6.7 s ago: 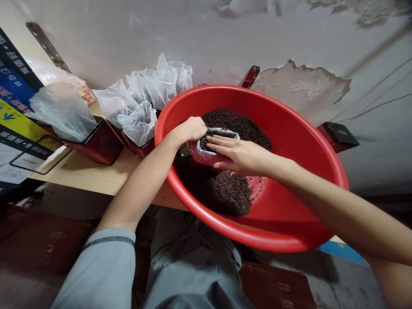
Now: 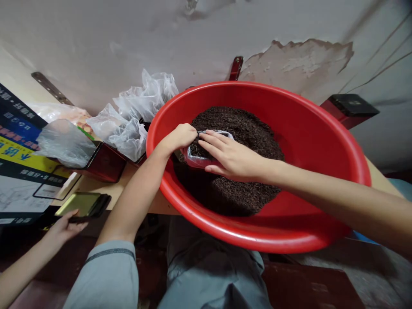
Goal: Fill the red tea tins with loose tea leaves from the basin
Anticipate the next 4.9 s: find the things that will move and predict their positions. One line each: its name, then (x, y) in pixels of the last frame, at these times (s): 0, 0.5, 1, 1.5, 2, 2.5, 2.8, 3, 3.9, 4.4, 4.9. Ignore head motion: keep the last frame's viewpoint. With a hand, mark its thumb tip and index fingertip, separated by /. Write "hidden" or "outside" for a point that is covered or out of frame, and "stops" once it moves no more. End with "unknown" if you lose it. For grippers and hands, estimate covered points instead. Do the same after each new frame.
red tea tin: (201, 160) (206, 160) (225, 157) (213, 176) (213, 176) (213, 176) (213, 176) (213, 176) (205, 168) (221, 183) (224, 183)
clear plastic liner bag: (201, 151) (203, 154) (218, 149) (213, 141) (214, 141) (207, 145) (206, 146) (208, 146) (203, 154) (219, 171) (205, 146)
left hand: (194, 134)/(195, 143) (193, 136)/(194, 143) (203, 142)/(203, 145) (188, 146)/(192, 130) (180, 138)/(190, 127) (169, 163)/(165, 131) (193, 154)/(193, 145) (202, 144)/(204, 144) (200, 183)/(194, 142) (196, 165)/(208, 151) (231, 184)/(203, 152)
right hand: (204, 162)/(195, 141) (209, 169)/(199, 135) (225, 166)/(224, 127) (231, 135)/(230, 123) (246, 128)/(242, 119) (252, 150)/(242, 118) (208, 166)/(198, 136) (198, 160)/(196, 144) (196, 146)/(194, 138) (205, 152)/(198, 140) (205, 144)/(206, 147)

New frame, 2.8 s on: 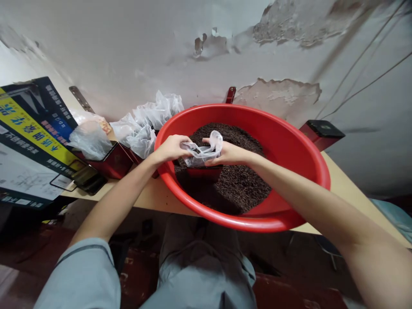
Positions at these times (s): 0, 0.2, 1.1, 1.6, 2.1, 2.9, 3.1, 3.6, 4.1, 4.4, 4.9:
red tea tin: (203, 170) (203, 170) (201, 164) (211, 172) (214, 174) (234, 166) (232, 167) (230, 174) (225, 171) (224, 171) (222, 173)
clear plastic liner bag: (203, 150) (205, 150) (200, 156) (212, 169) (203, 150) (215, 157) (216, 159) (217, 170) (211, 169) (214, 164) (211, 164)
left hand: (193, 155)/(193, 148) (201, 147)/(202, 147) (197, 179)/(194, 146) (194, 162)/(204, 153) (221, 179)/(201, 153) (226, 176)/(214, 143) (227, 182)/(218, 139) (214, 166)/(221, 135) (218, 186)/(217, 137) (201, 174)/(209, 138) (176, 151)/(175, 146)
right hand: (204, 165)/(198, 142) (196, 161)/(196, 149) (195, 149)/(194, 143) (202, 151)/(197, 144) (203, 148)/(203, 151) (218, 145)/(210, 139) (220, 146)/(214, 142) (218, 152)/(214, 138) (213, 153)/(206, 143) (214, 156)/(201, 142) (212, 166)/(206, 146)

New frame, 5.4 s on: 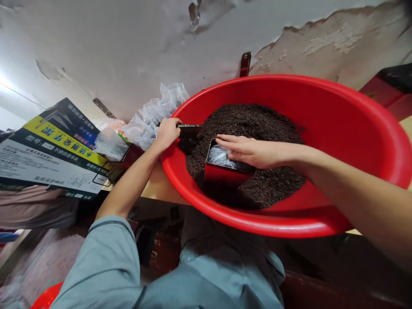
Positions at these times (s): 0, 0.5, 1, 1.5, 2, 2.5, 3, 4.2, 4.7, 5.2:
red tea tin: (227, 167) (227, 167) (227, 167) (227, 167) (225, 168) (227, 171) (233, 173) (234, 171) hidden (392, 118)
black tin lid: (189, 132) (186, 129) (189, 136) (196, 113) (228, 145) (230, 152) (234, 158) (232, 157) hidden (409, 101)
left hand: (176, 130)/(182, 127) (182, 131)/(189, 132) (185, 132)/(193, 132) (187, 117)/(186, 120) (200, 153)/(209, 148) (221, 173)/(219, 151) (221, 176)/(234, 143) (222, 167)/(244, 122) unknown
right hand: (226, 156)/(212, 144) (224, 152)/(216, 151) (229, 153)/(220, 152) (229, 153)/(219, 153) (232, 153)/(232, 130) (247, 159)/(229, 137) (234, 183)/(235, 136) (239, 184)/(258, 107) unknown

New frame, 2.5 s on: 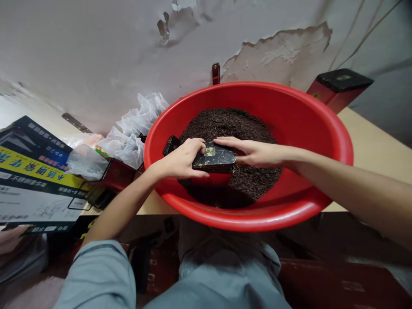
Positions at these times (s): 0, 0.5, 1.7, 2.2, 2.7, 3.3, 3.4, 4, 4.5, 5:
red tea tin: (214, 175) (220, 176) (219, 174) outside (333, 113) (316, 99) (316, 100) (321, 94) stops
black tin lid: (214, 156) (218, 160) (216, 161) hidden (342, 99) (322, 78) (322, 79) (320, 83) stops
left hand: (208, 177)/(204, 156) (209, 180)/(217, 147) (208, 172)/(221, 127) unknown
right hand: (230, 160)/(211, 141) (222, 185)/(217, 141) (226, 186)/(232, 113) unknown

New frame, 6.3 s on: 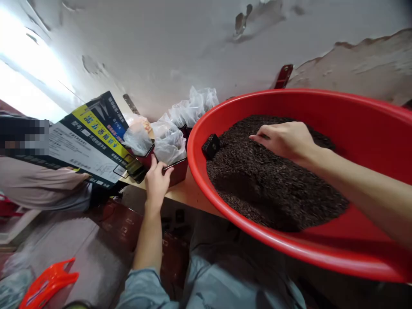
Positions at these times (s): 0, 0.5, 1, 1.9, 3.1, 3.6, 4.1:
red tea tin: (175, 169) (240, 146) (275, 190) (270, 185) (264, 180) (259, 184) (257, 188)
clear plastic liner bag: (169, 144) (239, 127) (272, 182) (263, 177) (259, 184) (254, 186) (259, 185)
left hand: (169, 165)/(168, 168) (208, 165)/(205, 167) (238, 198)/(239, 189) (241, 185)/(257, 160) (239, 194)/(256, 159) (238, 195)/(245, 191) unknown
right hand: (253, 135)/(257, 139) (279, 144)/(266, 119) (316, 228)/(314, 225) (300, 196)/(295, 175) (275, 201)/(276, 161) (266, 207)/(266, 177) unknown

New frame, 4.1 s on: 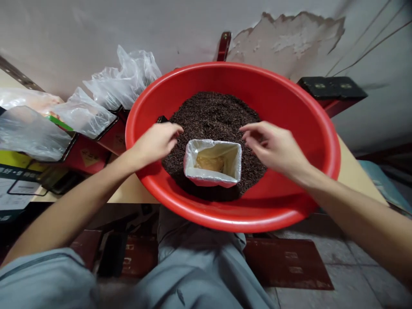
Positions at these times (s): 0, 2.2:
clear plastic liner bag: (212, 162) (200, 154)

